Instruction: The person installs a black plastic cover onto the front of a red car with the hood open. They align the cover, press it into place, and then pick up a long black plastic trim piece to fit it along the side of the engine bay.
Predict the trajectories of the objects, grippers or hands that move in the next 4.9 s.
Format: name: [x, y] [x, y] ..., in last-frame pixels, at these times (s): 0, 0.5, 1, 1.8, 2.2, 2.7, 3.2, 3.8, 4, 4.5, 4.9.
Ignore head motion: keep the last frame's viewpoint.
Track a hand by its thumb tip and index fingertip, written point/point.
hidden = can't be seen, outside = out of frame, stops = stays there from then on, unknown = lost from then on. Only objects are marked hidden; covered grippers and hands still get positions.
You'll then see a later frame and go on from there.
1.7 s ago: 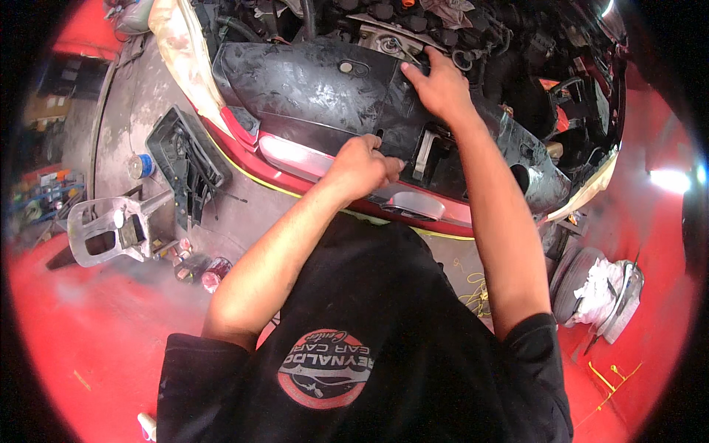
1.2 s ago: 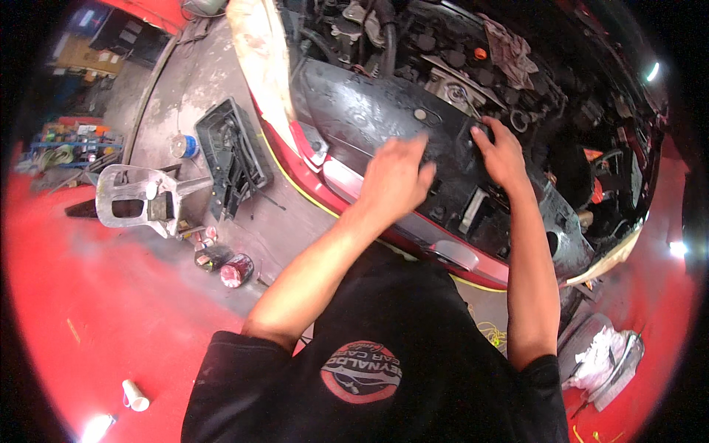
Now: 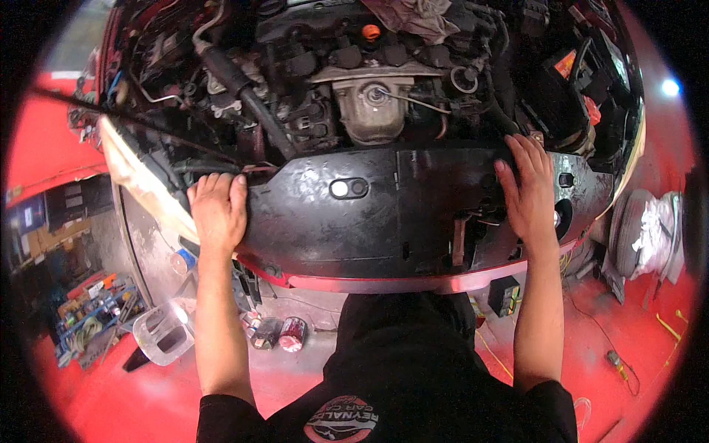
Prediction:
wide black plastic radiator cover: [410, 208] [424, 213] [432, 207] [440, 188] [440, 169] stops
left hand: [239, 179]/[234, 183] [229, 178]/[226, 182] [407, 157]/[388, 128] [468, 181]/[460, 128] [566, 184]/[563, 145] [574, 183]/[581, 139] [591, 231]/[599, 212] [380, 355]/[371, 351] [365, 367]/[358, 365] [344, 356]/[337, 351] [339, 363]/[335, 358]
right hand: [505, 166]/[513, 143] [507, 142]/[512, 142] [459, 292]/[469, 278] [470, 327]/[471, 322] [512, 307]/[512, 303] [513, 317]/[513, 315] [547, 280]/[546, 280] [582, 219]/[577, 225] [582, 204]/[578, 214] [592, 201]/[581, 208] [580, 207]/[572, 217]

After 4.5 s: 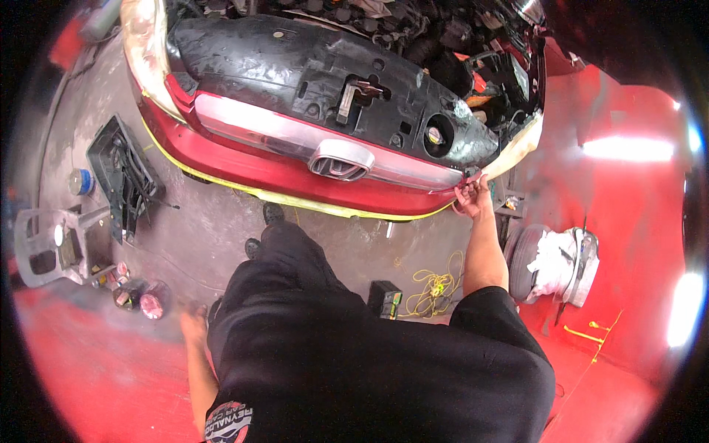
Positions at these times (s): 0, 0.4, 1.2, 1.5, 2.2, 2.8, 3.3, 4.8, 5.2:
long black plastic trim panel: [115, 197] [115, 197] [115, 197] [115, 197] [115, 197] [115, 197] [113, 193] [91, 112] [94, 118]
left hand: [203, 309]/[197, 305] [197, 315]/[193, 310] [217, 311]/[211, 311] [229, 318]/[228, 320] [159, 312]/[159, 310] [141, 272]/[132, 275] [137, 278]/[130, 279] [121, 279]/[118, 277] [120, 261]/[116, 256]
right hand: [481, 172]/[470, 179] [468, 173]/[461, 184] [480, 170]/[471, 182] [483, 175]/[467, 181] [242, 205]/[255, 206] [122, 229]/[140, 211] [126, 232]/[130, 216] [118, 193]/[111, 177] [136, 192]/[127, 178]

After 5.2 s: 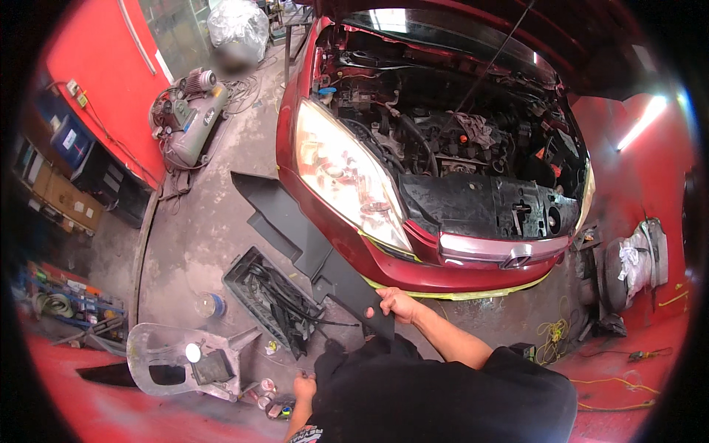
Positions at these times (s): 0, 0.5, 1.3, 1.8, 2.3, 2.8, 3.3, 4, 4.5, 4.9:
long black plastic trim panel: [314, 253] [362, 228] [352, 108] [326, 71] [324, 68] [330, 69] [316, 72] [329, 78] [362, 86] [396, 107]
left hand: [315, 376]/[304, 373] [361, 328]/[346, 305] [363, 165]/[330, 158] [336, 100]/[312, 98] [337, 93]/[312, 85] [340, 90]/[321, 78] [327, 96]/[300, 89] [322, 115]/[309, 117] [341, 122]/[336, 122] [380, 156]/[359, 140]
right hand: [384, 312]/[368, 302] [391, 318]/[374, 298] [425, 193]/[425, 183] [416, 195]/[424, 181] [419, 199]/[428, 187] stops

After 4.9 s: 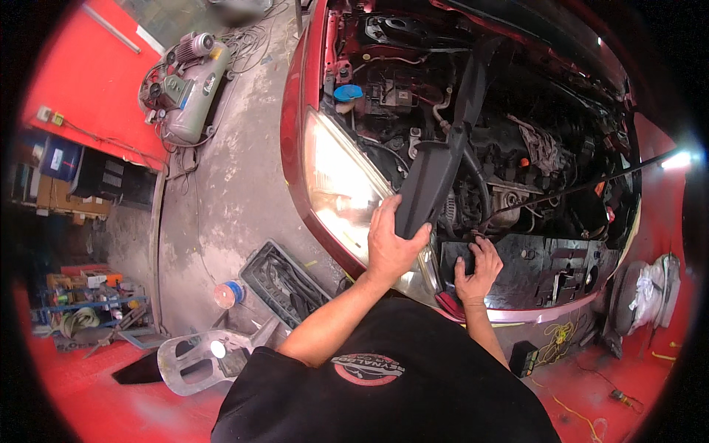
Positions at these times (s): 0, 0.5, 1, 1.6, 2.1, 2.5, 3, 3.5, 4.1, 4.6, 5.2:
long black plastic trim panel: [454, 138] [468, 152] [482, 149] [487, 208] [503, 214] [484, 194] [477, 171] [489, 195] [473, 181] [474, 184] [456, 183]
left hand: [423, 226]/[396, 195] [429, 230]/[408, 197] [431, 232]/[413, 200] [423, 289]/[415, 259] [345, 80]/[347, 65] [345, 76]/[348, 67] [347, 79]/[347, 71] [346, 76]/[354, 73] [334, 118]/[338, 104] [337, 147]/[343, 131] [379, 181]/[395, 150]
right hand: [462, 261]/[474, 245] [462, 262]/[472, 247] [464, 262]/[475, 249] [459, 271]/[463, 247] [441, 276]/[454, 257] [426, 255]/[442, 241] [423, 245]/[435, 230] [442, 259]/[455, 243] [444, 240]/[454, 222] [456, 256]/[460, 234] [444, 268]/[448, 251]

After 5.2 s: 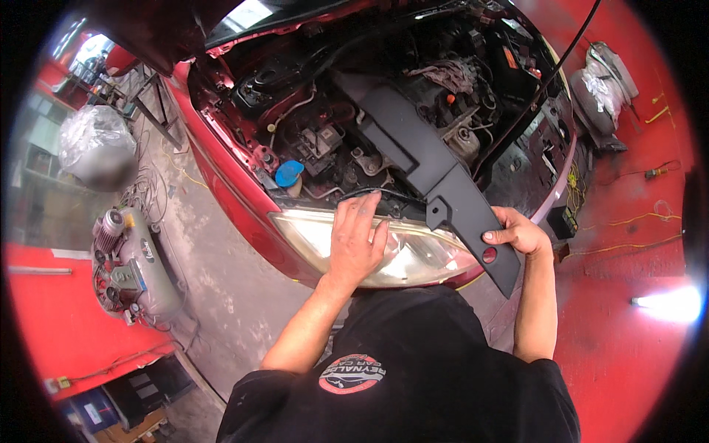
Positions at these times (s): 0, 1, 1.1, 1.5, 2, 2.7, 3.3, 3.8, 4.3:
long black plastic trim panel: [434, 172] [386, 117] [331, 132] [294, 140] [292, 151] [257, 137] [213, 190] [217, 193] [242, 163]
left hand: [385, 225]/[379, 193] [392, 219]/[330, 166] [368, 197]/[302, 170] [328, 156]/[273, 164] [315, 174]/[282, 170] [269, 155]/[248, 149] [218, 220]/[207, 201] [225, 222]/[209, 206] [257, 195]/[231, 187]
right hand: [484, 241]/[472, 224] [577, 138]/[577, 94] [477, 188]/[479, 141] [364, 230]/[365, 198] [372, 211]/[359, 197] [320, 167]/[314, 163] [274, 250]/[263, 227] [362, 217]/[362, 199] [360, 221]/[360, 209]

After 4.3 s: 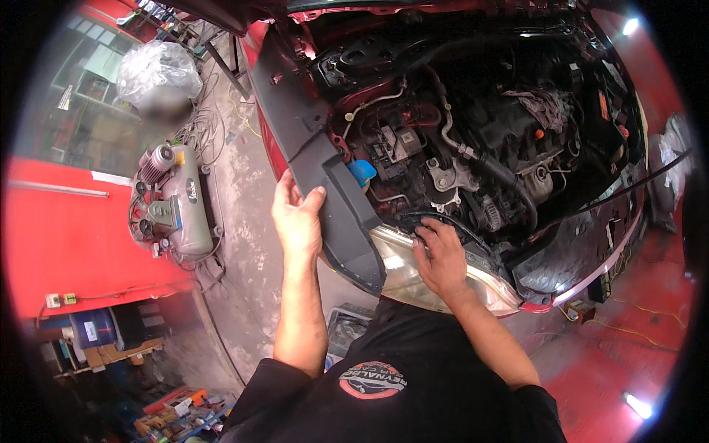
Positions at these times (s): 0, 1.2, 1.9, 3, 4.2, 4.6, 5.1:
long black plastic trim panel: [310, 150] [363, 136] [423, 155] [512, 254] [622, 315] [649, 270] [670, 226]
left hand: [320, 190]/[293, 170] [383, 171]/[346, 155] [437, 200]/[404, 174] [508, 284]/[501, 279] [618, 307]/[624, 303] [655, 309]/[672, 296] [648, 280]/[645, 265]
right hand: [418, 243]/[421, 231] [451, 254]/[450, 222] [465, 287]/[477, 278] [553, 329]/[561, 302] [631, 345]/[647, 328] [635, 329]/[635, 324] [656, 276]/[655, 269]

